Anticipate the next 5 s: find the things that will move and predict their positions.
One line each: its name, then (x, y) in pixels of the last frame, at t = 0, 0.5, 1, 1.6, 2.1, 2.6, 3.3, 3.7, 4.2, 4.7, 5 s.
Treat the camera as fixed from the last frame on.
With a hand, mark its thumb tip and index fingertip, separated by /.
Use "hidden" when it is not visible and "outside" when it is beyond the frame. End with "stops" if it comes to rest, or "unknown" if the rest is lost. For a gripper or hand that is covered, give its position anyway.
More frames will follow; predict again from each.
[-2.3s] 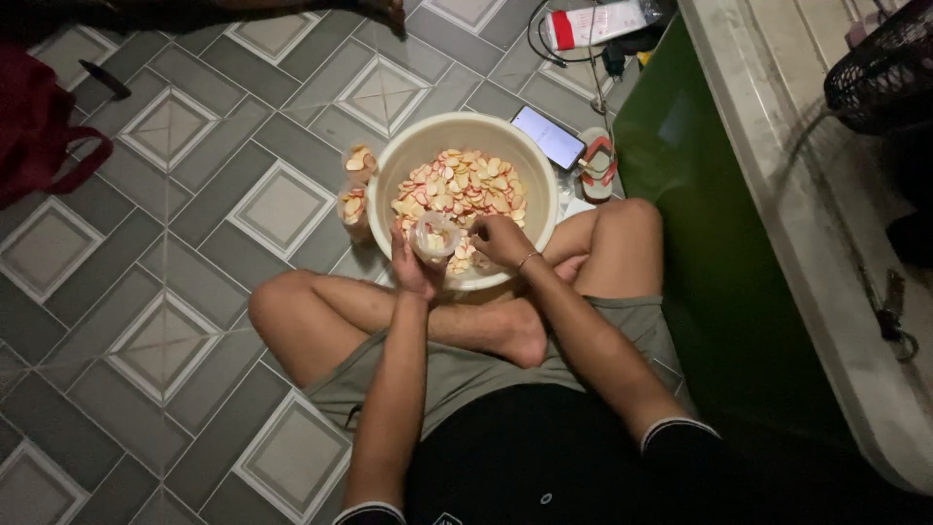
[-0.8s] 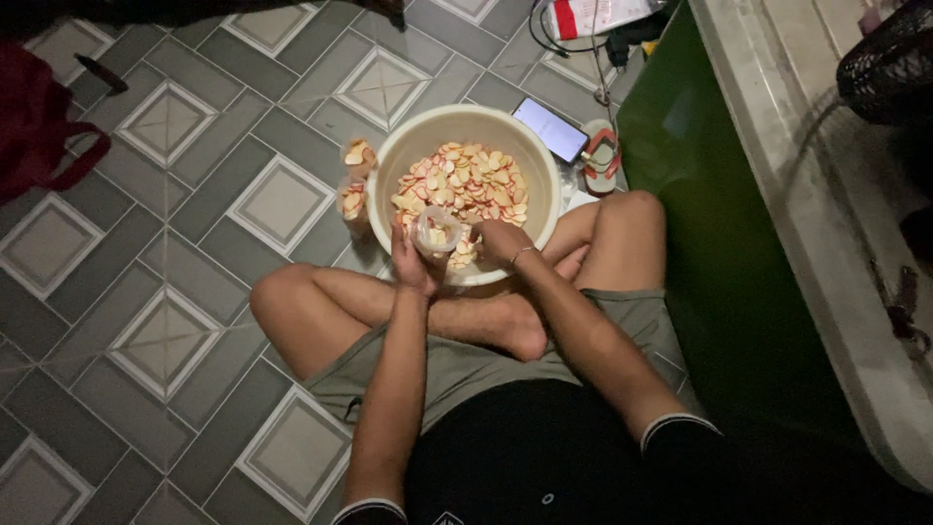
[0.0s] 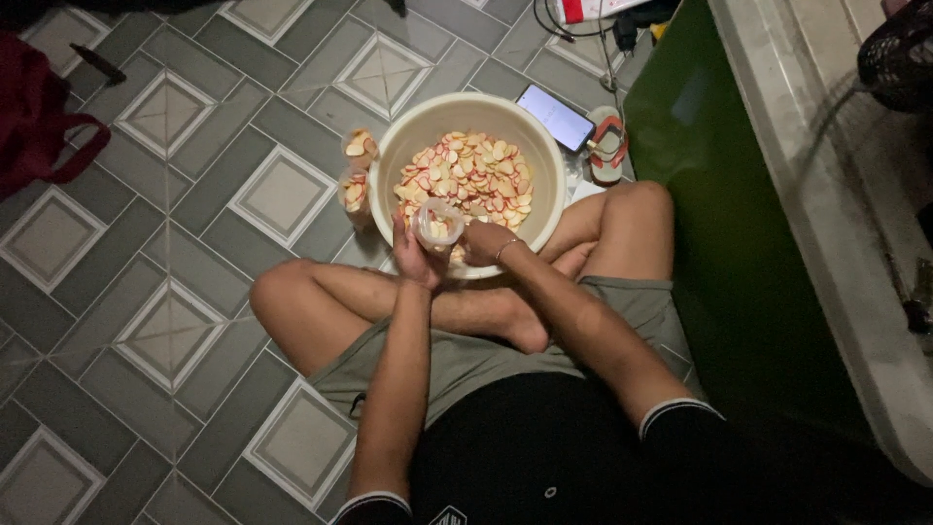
small clear plastic bag of chips: (439, 225) (435, 226) (436, 229) (440, 224) (446, 226) (446, 228) (444, 232) (422, 231) stops
left hand: (393, 216)/(426, 204) (389, 218)/(423, 201) (390, 219)/(424, 206) (398, 217)/(423, 207) (407, 219)/(425, 208) (414, 220)/(427, 209) (413, 222)/(426, 214) (403, 221)/(425, 213) (374, 228)/(416, 216) (406, 232)/(416, 212) (413, 235)/(414, 214)
right hand: (468, 257)/(469, 249) (468, 258)/(465, 253) (468, 256)/(467, 252) (484, 194)/(488, 189) (475, 197)/(473, 185) (460, 208)/(455, 195) (456, 213)/(447, 199) (477, 197)/(473, 182) (466, 260)/(476, 246) stops

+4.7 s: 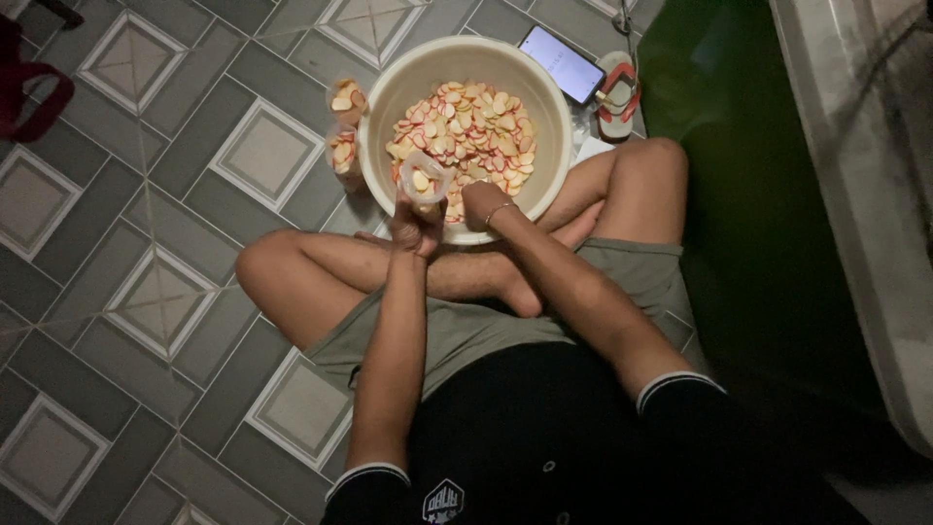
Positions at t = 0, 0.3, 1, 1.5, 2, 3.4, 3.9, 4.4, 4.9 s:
small clear plastic bag of chips: (423, 184) (421, 185) (421, 185) (424, 187) (425, 189) (429, 189) (433, 187) (402, 191) (416, 196)
right hand: (469, 221)/(474, 201) (472, 220)/(475, 206) (477, 195)/(475, 191) (457, 221)/(464, 201) (472, 215)/(479, 205) (492, 139)/(481, 157) (470, 137)/(472, 158) (455, 211)/(452, 198) (449, 221)/(455, 205)

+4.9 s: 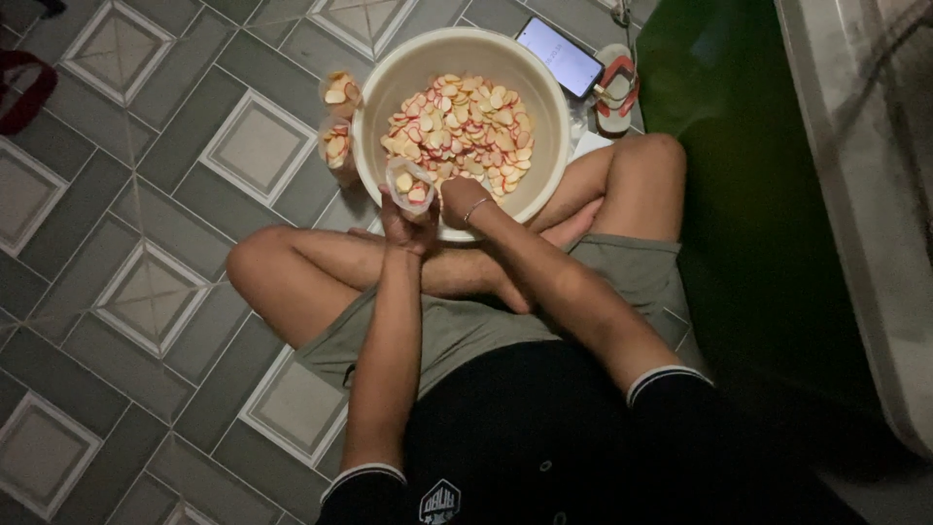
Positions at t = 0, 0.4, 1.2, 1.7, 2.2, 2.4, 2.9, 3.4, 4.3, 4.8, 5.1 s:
small clear plastic bag of chips: (410, 188) (410, 189) (412, 187) (418, 186) (430, 176) (430, 178) (430, 180) (425, 185) stops
left hand: (377, 183)/(408, 172) (377, 185)/(409, 173) (380, 184)/(410, 169) (384, 181)/(412, 169) (395, 177)/(417, 159) (398, 179)/(415, 161) (398, 178)/(416, 162) (395, 178)/(414, 160) (385, 180)/(415, 162) stops
right hand: (444, 213)/(450, 196) (447, 215)/(455, 202) (472, 167)/(459, 154) (488, 124)/(471, 130) (438, 143)/(431, 138) (434, 146)/(428, 146) (424, 140)/(418, 144) (416, 139)/(407, 137) (428, 130)/(405, 134) (424, 134)/(395, 126) (433, 133)/(402, 126)

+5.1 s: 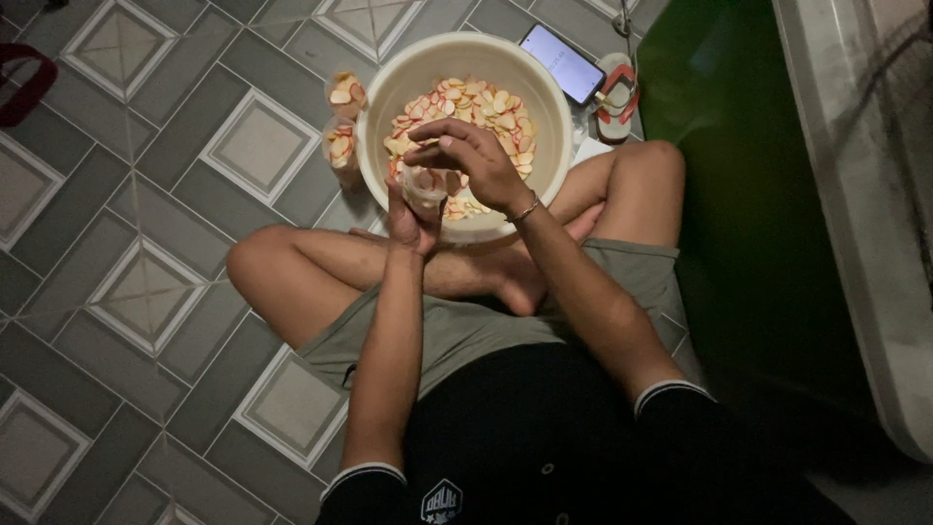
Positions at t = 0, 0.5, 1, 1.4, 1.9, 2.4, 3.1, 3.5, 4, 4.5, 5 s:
left hand: (382, 181)/(418, 166) (382, 178)/(418, 161) (377, 186)/(410, 167) (377, 181)/(413, 174) (371, 184)/(413, 168) (372, 184)/(413, 164) (381, 184)/(412, 161) (400, 185)/(410, 166) (401, 187)/(415, 169) (397, 191)/(416, 173) (393, 186)/(415, 159)
right hand: (443, 138)/(412, 130) (439, 141)/(409, 135) (444, 138)/(442, 118) (460, 217)/(480, 183) (468, 210)/(475, 199) (479, 173)/(473, 170) (453, 182)/(447, 180) (452, 191)/(453, 186) (437, 183)/(432, 174) (424, 218)/(429, 200) (491, 156)/(505, 110)

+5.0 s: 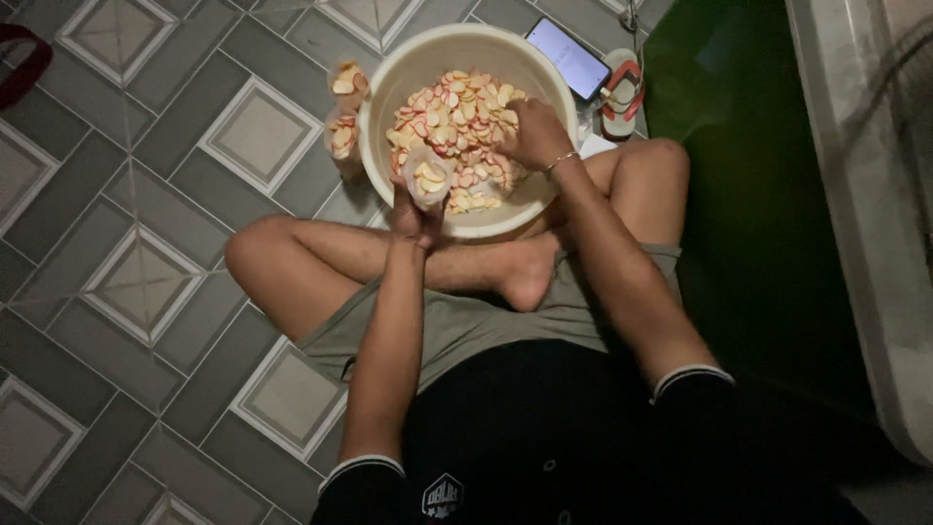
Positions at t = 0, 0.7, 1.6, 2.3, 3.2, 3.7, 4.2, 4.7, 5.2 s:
right hand: (494, 150)/(508, 104) (508, 151)/(509, 134) (499, 129)/(495, 144) (515, 128)/(513, 150) (513, 121)/(506, 146) (438, 126)/(437, 142) (431, 142)/(424, 151) (432, 137)/(421, 145) (438, 121)/(414, 130)

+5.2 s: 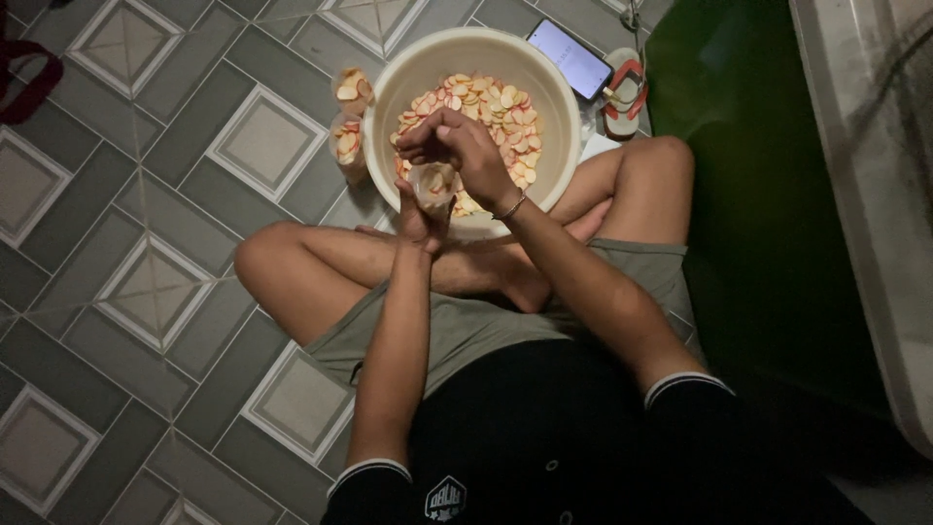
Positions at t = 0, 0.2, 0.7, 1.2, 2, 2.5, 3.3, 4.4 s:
right hand: (438, 127)/(415, 136) (453, 121)/(437, 120) (446, 174)/(458, 182) (446, 165)/(459, 170) (438, 218)/(445, 186) (425, 209)/(442, 187) (444, 190)/(444, 183) (443, 163)/(445, 133)

